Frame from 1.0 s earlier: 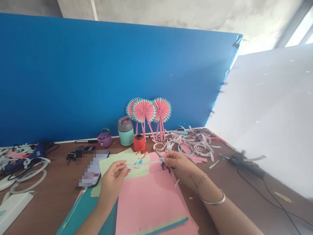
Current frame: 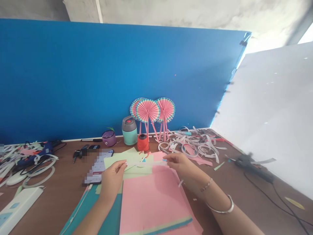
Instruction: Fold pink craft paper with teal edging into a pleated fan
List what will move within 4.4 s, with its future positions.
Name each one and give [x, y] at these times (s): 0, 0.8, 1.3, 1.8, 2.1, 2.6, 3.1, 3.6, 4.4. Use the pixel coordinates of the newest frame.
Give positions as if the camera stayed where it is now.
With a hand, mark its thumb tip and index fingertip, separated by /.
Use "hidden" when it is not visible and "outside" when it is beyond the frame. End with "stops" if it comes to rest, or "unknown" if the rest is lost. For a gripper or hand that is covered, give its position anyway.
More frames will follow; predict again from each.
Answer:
white double-sided tape strip: [146, 163] [146, 163] [145, 164] [148, 164] [149, 166] [148, 171] [147, 174] [147, 176] [147, 177]
left hand: [126, 164]/[126, 162] [127, 164]/[127, 161] [127, 165]/[127, 166] [129, 166]/[129, 168] [130, 166]/[127, 158] [128, 171]/[128, 162] [126, 176]/[128, 165] [122, 180]/[129, 169] [121, 182]/[129, 170]
right hand: [168, 165]/[163, 157] [167, 164]/[166, 165] [166, 163]/[165, 165] [170, 163]/[165, 159] [172, 166]/[170, 166] [171, 167]/[169, 166] [170, 171]/[167, 164] [169, 172]/[167, 165] [171, 173]/[166, 166]

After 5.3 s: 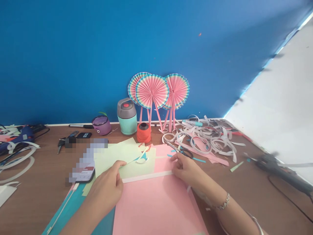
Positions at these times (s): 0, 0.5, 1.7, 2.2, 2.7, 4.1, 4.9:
white double-sided tape strip: [148, 176] [148, 177] [147, 176] [147, 177] [149, 176] [149, 176] [154, 160]
pink paper sheet with striped edge: [156, 208] [156, 208] [156, 208] [156, 208] [156, 208] [163, 204] [159, 192]
left hand: [116, 181]/[125, 166] [117, 182]/[125, 166] [115, 180]/[125, 167] [116, 180]/[123, 168] [114, 175]/[121, 173] [145, 182]/[152, 180] [130, 167]/[134, 170]
right hand: [177, 172]/[172, 163] [178, 173]/[172, 162] [178, 172]/[172, 162] [178, 170]/[173, 160] [183, 161]/[179, 160] [155, 180]/[151, 172] [180, 154]/[182, 160]

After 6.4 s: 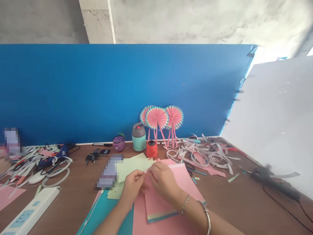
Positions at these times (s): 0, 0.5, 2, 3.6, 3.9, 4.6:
pink paper sheet with striped edge: [171, 191] [173, 193] [172, 195] [170, 214] [176, 220] [173, 221]
thin teal paper strip: [197, 172] [197, 172] [197, 172] [197, 172] [192, 169] [179, 163]
left hand: [147, 173]/[147, 178] [147, 176]/[148, 180] [148, 175]/[147, 181] [145, 183]/[139, 185] [148, 195]/[144, 194] [142, 190]/[142, 188]
right hand: [152, 173]/[149, 176] [152, 174]/[149, 180] [155, 171]/[152, 173] [193, 149]/[192, 148] unknown

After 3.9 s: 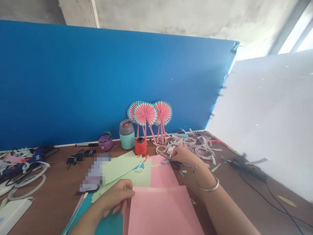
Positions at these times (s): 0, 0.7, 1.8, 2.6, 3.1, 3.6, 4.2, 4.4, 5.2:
pink paper sheet with striped edge: [163, 215] [160, 216] [158, 219] stops
thin teal paper strip: [178, 163] [166, 159] [145, 177] [147, 181] [148, 176] [146, 179] [146, 186] stops
left hand: [136, 194]/[131, 193] [129, 190]/[130, 188] [134, 178]/[131, 184] [143, 186]/[147, 187] [136, 180]/[141, 177] [133, 180]/[131, 185] [131, 187]/[129, 191] stops

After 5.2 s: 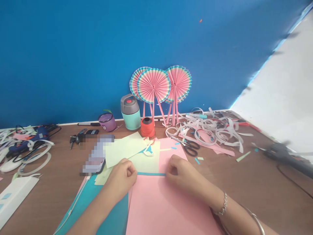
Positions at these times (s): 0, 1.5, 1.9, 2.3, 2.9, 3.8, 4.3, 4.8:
left hand: [134, 173]/[133, 178] [132, 174]/[133, 176] [131, 175]/[134, 174] [131, 174]/[133, 175] [145, 192]/[155, 184] [148, 195]/[161, 181] [150, 194]/[158, 179] [147, 193]/[153, 175]

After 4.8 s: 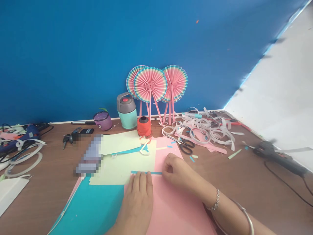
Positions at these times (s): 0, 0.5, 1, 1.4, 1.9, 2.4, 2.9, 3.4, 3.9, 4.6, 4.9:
pink paper sheet with striped edge: [163, 208] [163, 208] [163, 208] [163, 208] [163, 208] [163, 208] [163, 208] [165, 199] [159, 188] stops
thin teal paper strip: [152, 172] [151, 173] [151, 173] [151, 173] [151, 173] [152, 172] [153, 172] [151, 167] [148, 160] [144, 161] [144, 162]
left hand: [143, 191]/[149, 174] [143, 191]/[152, 172] [143, 190]/[153, 174] [143, 190]/[153, 173] [142, 190]/[152, 174] [141, 190]/[152, 174] [138, 189]/[152, 173] [131, 184]/[143, 170] [130, 174]/[140, 157] [143, 185]/[152, 190] [143, 185]/[151, 191]
right hand: [170, 172]/[169, 173] [170, 173]/[169, 174] [170, 172]/[174, 174] [173, 172]/[178, 173] [177, 172]/[180, 172] [167, 170]/[175, 164] [178, 175]/[182, 175] [179, 169]/[182, 169] [182, 164]/[178, 166] [190, 145]/[182, 135] [184, 139]/[178, 137]

